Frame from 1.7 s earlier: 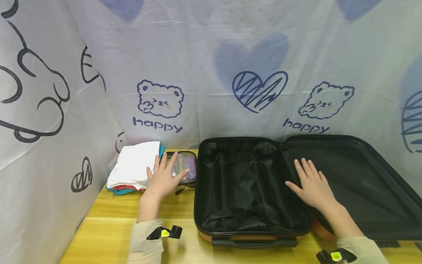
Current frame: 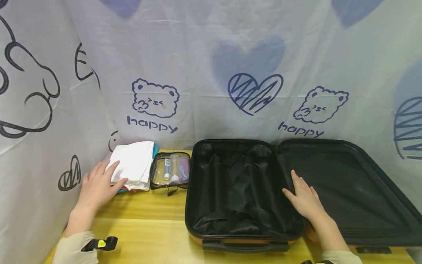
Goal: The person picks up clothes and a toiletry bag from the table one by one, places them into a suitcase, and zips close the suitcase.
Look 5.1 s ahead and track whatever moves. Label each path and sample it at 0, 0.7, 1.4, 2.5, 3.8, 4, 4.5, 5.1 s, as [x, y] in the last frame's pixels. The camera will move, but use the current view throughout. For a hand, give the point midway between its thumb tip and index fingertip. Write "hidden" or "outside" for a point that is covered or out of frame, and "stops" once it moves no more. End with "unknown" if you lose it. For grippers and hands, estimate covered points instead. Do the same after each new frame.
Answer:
folded white garment: [132, 164] [132, 164] [133, 162] [131, 165] [132, 165] [132, 163] [134, 150] [153, 138]
left hand: [127, 167] [127, 167] [132, 157] [130, 158] [134, 153] [135, 150] [136, 136] [154, 122]

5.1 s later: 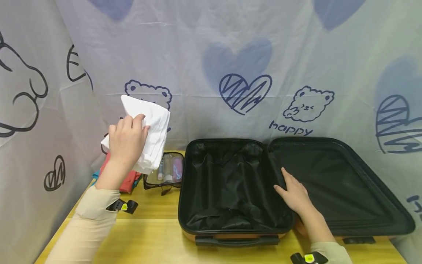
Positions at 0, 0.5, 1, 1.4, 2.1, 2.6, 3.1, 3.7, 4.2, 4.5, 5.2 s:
folded white garment: [144, 133] [170, 123] [189, 131] [201, 140] [217, 162] [214, 172] [211, 175] stops
left hand: [147, 121] [170, 111] [187, 114] [199, 120] [215, 140] [213, 152] [209, 163] [218, 168] [218, 168] [217, 160] [212, 141]

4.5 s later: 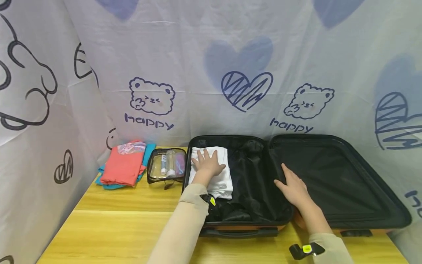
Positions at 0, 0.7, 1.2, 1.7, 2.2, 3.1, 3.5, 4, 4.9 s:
folded coral printed shirt: [124, 164] [124, 164] [124, 164] [124, 164] [124, 164] [131, 159] stops
left hand: [219, 156] [214, 137] [189, 139] [166, 140] [139, 153] [127, 156] stops

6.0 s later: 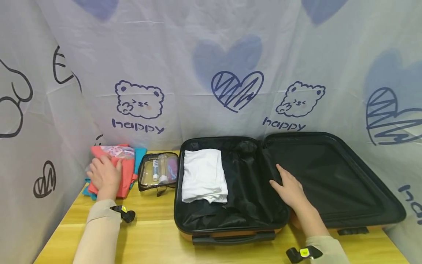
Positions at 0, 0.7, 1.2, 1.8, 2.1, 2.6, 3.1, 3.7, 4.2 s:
folded coral printed shirt: [117, 167] [120, 166] [118, 163] [125, 144] [136, 139] [166, 135] [189, 141] [207, 151] [211, 159]
left hand: [118, 159] [124, 153] [122, 150] [131, 133] [140, 127] [169, 123] [191, 129] [207, 139] [212, 148]

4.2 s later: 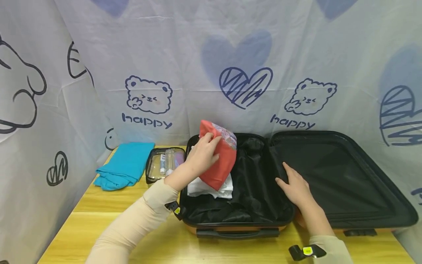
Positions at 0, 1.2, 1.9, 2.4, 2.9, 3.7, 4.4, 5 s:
folded coral printed shirt: [217, 155] [212, 168] stops
left hand: [218, 144] [205, 168] [206, 174] [206, 173] [192, 158] [152, 143] [127, 148] [130, 157]

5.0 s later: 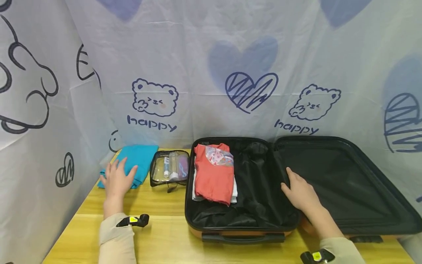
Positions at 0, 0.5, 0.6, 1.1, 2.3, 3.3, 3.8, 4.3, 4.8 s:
folded turquoise garment: [132, 164] [132, 164] [132, 164] [133, 164] [132, 165] [135, 161] [140, 149] [155, 140] [178, 136]
left hand: [134, 159] [137, 161] [135, 161] [130, 159] [131, 161] [132, 153] [133, 141] [145, 131] [164, 128]

